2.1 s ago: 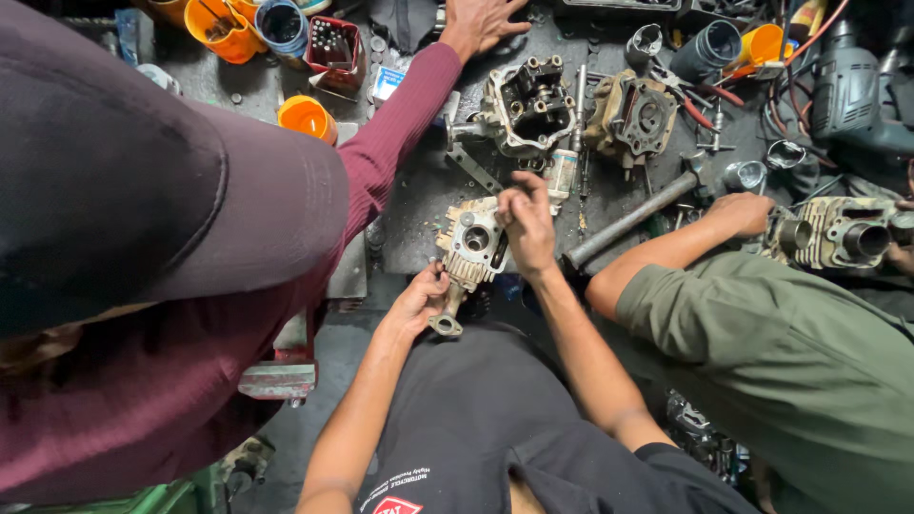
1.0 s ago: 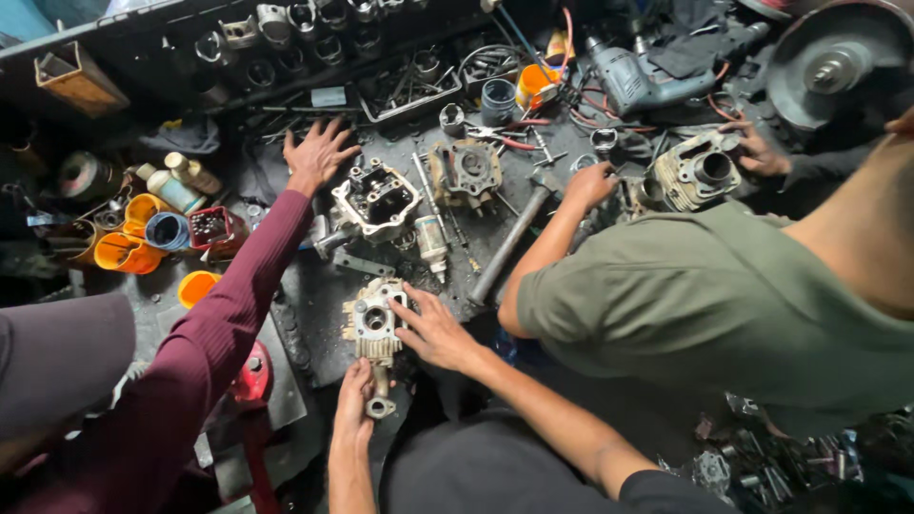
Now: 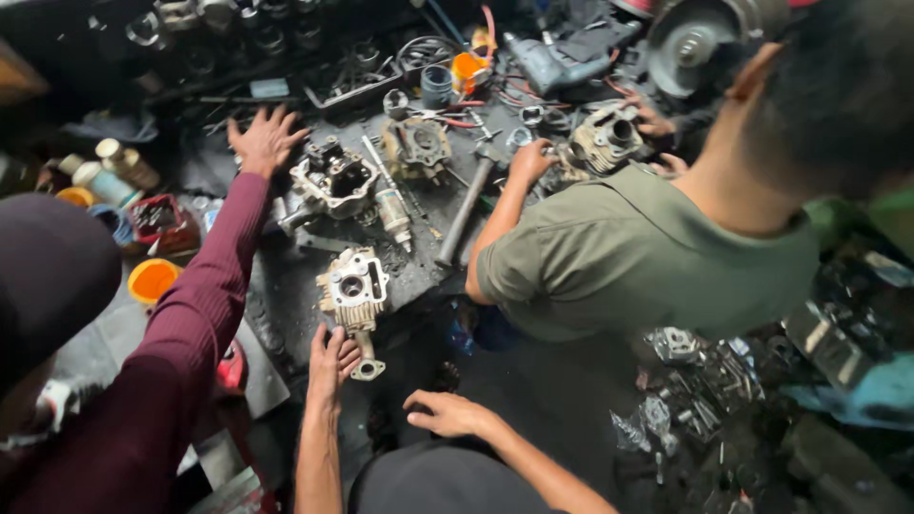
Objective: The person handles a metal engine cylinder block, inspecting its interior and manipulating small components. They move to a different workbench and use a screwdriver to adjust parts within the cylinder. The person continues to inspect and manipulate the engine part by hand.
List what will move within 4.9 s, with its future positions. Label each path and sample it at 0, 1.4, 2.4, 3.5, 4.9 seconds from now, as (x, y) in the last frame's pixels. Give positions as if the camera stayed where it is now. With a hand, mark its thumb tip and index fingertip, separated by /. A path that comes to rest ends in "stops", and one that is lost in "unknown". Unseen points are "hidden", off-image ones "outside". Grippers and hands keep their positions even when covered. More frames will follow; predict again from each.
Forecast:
finned metal engine cylinder head: (354, 290) outside outside outside hidden
left hand: (337, 333)/(325, 327) outside outside outside unknown
right hand: (413, 417)/(410, 405) outside outside outside unknown

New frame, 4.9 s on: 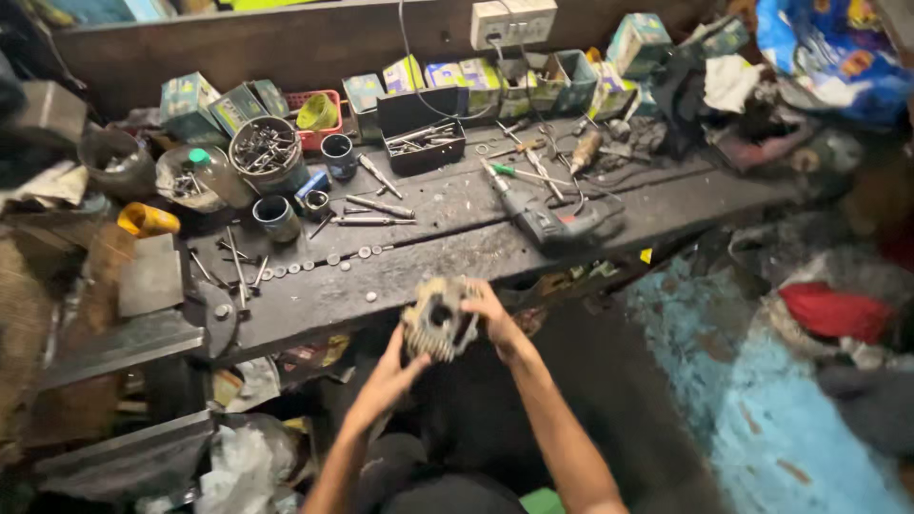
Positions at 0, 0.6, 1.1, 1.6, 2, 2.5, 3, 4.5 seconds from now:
finned metal engine cylinder head: (440, 318) (436, 233) (441, 216) (455, 208) (453, 210) (455, 200) stops
left hand: (427, 357)/(407, 319) (435, 263)/(419, 251) (450, 243)/(421, 223) (452, 241)/(437, 236) (442, 241)/(444, 248) (445, 233)/(442, 237) (444, 238)/(441, 241) (444, 229)/(440, 232)
right hand: (468, 304)/(460, 287) (453, 210)/(446, 191) (442, 199)/(437, 187) (455, 170)/(461, 164) (454, 187)/(462, 178) (456, 184)/(463, 175) (455, 179)/(463, 172) (462, 184)/(464, 176)

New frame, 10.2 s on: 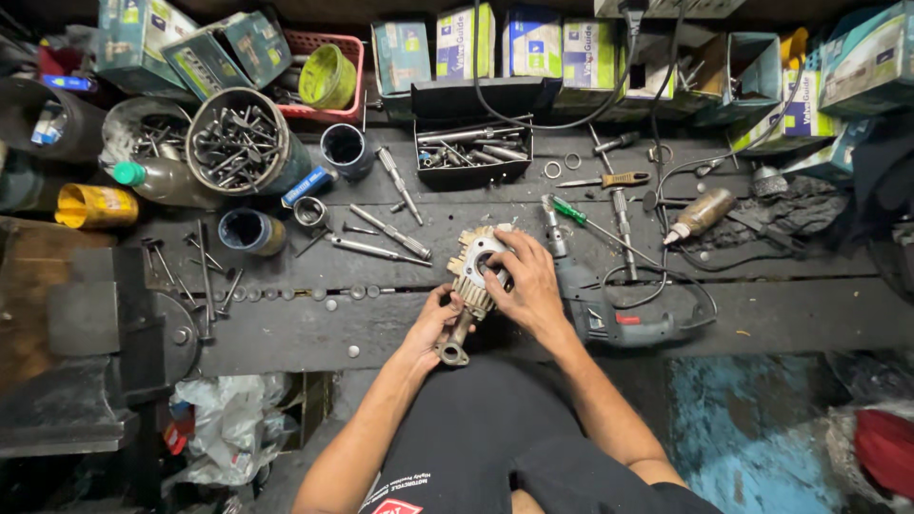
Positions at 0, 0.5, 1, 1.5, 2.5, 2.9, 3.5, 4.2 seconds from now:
finned metal engine cylinder head: (480, 267) (483, 266) (481, 270) (468, 279) (447, 276) (452, 267) stops
left hand: (459, 293)/(457, 286) (462, 295)/(458, 288) (463, 298)/(464, 297) (396, 271)/(403, 267) (405, 271)/(412, 249) (420, 239)/(434, 228) (418, 244)/(430, 234) (434, 310)/(428, 303)
right hand: (488, 277)/(494, 263) (488, 274)/(494, 263) (482, 270)/(498, 257) (544, 239)/(543, 221) (456, 305)/(454, 283) (436, 293)/(436, 271) (450, 296)/(444, 271) (472, 264)/(482, 252)

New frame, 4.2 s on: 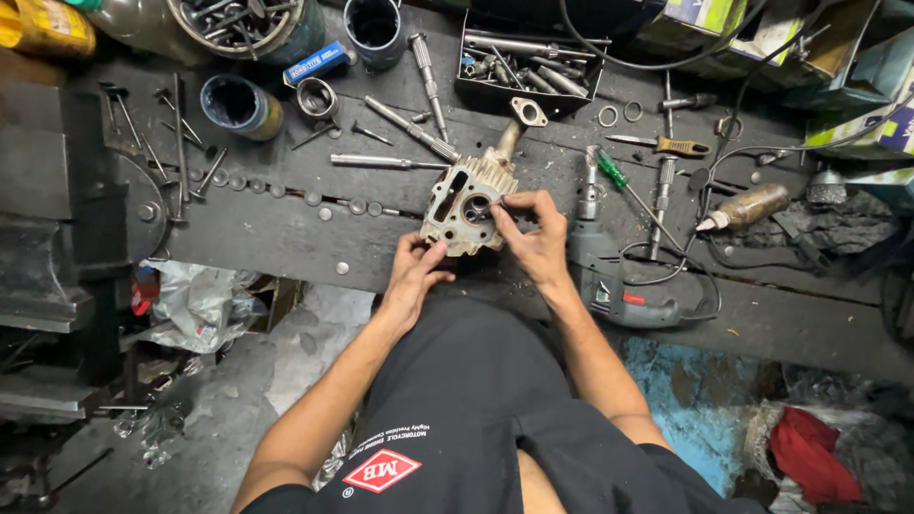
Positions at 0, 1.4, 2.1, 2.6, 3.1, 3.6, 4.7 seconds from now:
finned metal engine cylinder head: (468, 207) (470, 206) (470, 203) (469, 205) (473, 200) (475, 205) (460, 250)
left hand: (439, 247)/(432, 236) (446, 238)/(443, 229) (447, 236)/(443, 229) (447, 238)/(444, 230) (449, 235)/(449, 220) (443, 236)/(446, 228) (444, 202)/(441, 191)
right hand: (495, 210)/(509, 199) (478, 232)/(481, 214) (476, 224)/(482, 208) (475, 224)/(481, 208) (474, 215)/(485, 200) (638, 157)/(614, 145) (567, 265)/(555, 236)

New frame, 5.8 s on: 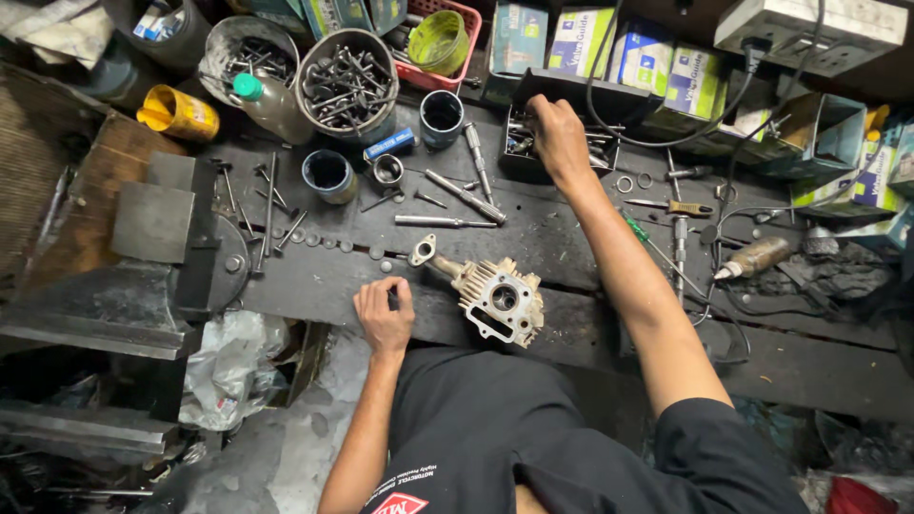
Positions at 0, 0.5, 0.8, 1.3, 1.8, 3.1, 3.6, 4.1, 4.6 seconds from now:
finned metal engine cylinder head: (500, 300) (500, 300) (500, 300) (500, 300) (491, 304) (537, 313) stops
screwdriver with yellow-brown handle: (677, 207) (677, 207) (677, 207) (677, 207) (743, 236) (601, 298) (572, 227) stops
left hand: (403, 281)/(398, 282) (405, 281)/(400, 282) (405, 281)/(400, 281) (478, 277)/(477, 266) (469, 317)/(454, 283) (528, 309)/(500, 284) (550, 339)/(497, 280) (561, 374)/(513, 284) (544, 363)/(528, 289)
right hand: (534, 119)/(531, 109) (525, 119)/(531, 117) (542, 126)/(542, 101) (679, 213)/(673, 191) (727, 235)/(733, 223) (602, 310)/(601, 276) (598, 254)/(585, 235) (720, 244)/(733, 234) (720, 235)/(714, 229)

